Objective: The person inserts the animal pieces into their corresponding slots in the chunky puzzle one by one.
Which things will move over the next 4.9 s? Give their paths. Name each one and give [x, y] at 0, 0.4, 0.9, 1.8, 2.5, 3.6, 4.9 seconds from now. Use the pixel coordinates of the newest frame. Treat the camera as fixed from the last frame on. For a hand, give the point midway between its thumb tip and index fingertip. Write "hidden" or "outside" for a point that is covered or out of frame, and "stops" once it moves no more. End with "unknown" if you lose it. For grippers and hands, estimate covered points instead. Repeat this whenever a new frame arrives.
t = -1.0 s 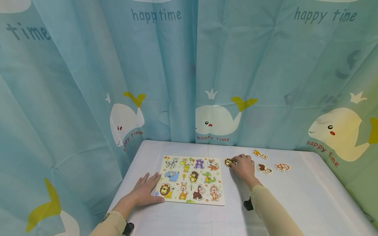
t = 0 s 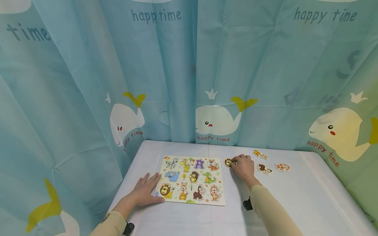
lion puzzle piece: [231, 163] [231, 162] [230, 162] [230, 159] [211, 162] [185, 177] [167, 189]
right hand: [232, 164] [232, 164] [232, 163] [230, 159] [212, 163] [185, 178] [168, 189]

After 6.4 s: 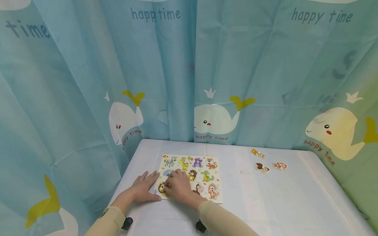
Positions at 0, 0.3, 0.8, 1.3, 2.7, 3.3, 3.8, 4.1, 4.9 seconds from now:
right hand: [164, 189] [164, 189] [164, 188] [182, 172] [246, 157] [260, 157] stops

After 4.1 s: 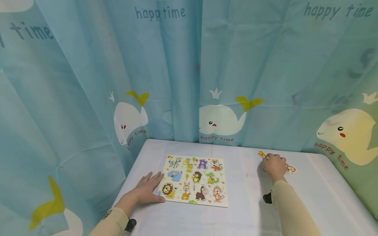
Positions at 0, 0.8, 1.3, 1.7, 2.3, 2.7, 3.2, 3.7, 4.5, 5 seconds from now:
orange kangaroo puzzle piece: [263, 155] [262, 154] [260, 155] [258, 157] [253, 160] [253, 160] [251, 161] [251, 161] [250, 161] [247, 159]
right hand: [269, 158] [268, 158] [266, 158] [264, 159] [257, 160] [258, 161] [255, 160] [255, 162] [255, 161] [251, 158]

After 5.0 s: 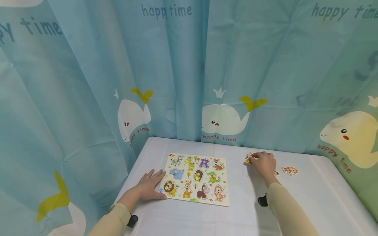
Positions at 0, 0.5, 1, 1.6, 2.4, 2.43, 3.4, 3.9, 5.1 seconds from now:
orange kangaroo puzzle piece: [249, 159] [241, 158] [226, 161] [210, 171] [191, 188] [191, 189] [188, 190] stops
right hand: [253, 158] [244, 157] [228, 161] [210, 170] [191, 187] [191, 187] [187, 191] stops

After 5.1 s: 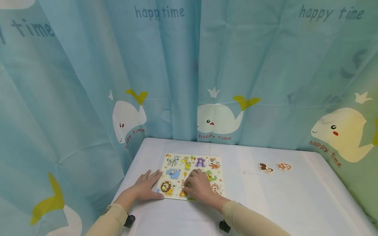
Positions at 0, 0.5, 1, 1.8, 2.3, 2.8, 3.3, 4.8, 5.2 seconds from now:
right hand: [183, 190] [183, 190] [186, 187] [236, 162] [262, 161] [273, 167] [270, 171] stops

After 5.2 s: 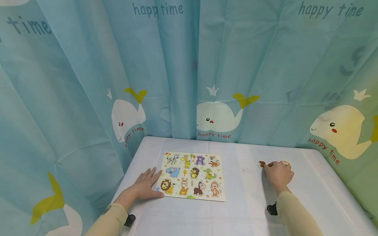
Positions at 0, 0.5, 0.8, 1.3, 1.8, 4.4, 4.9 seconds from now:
brown ostrich puzzle piece: [263, 165] [262, 164] [257, 162] [243, 160] [229, 164] [199, 190] [199, 189]
right hand: [269, 169] [269, 167] [262, 164] [245, 160] [231, 164] [200, 189] [200, 189]

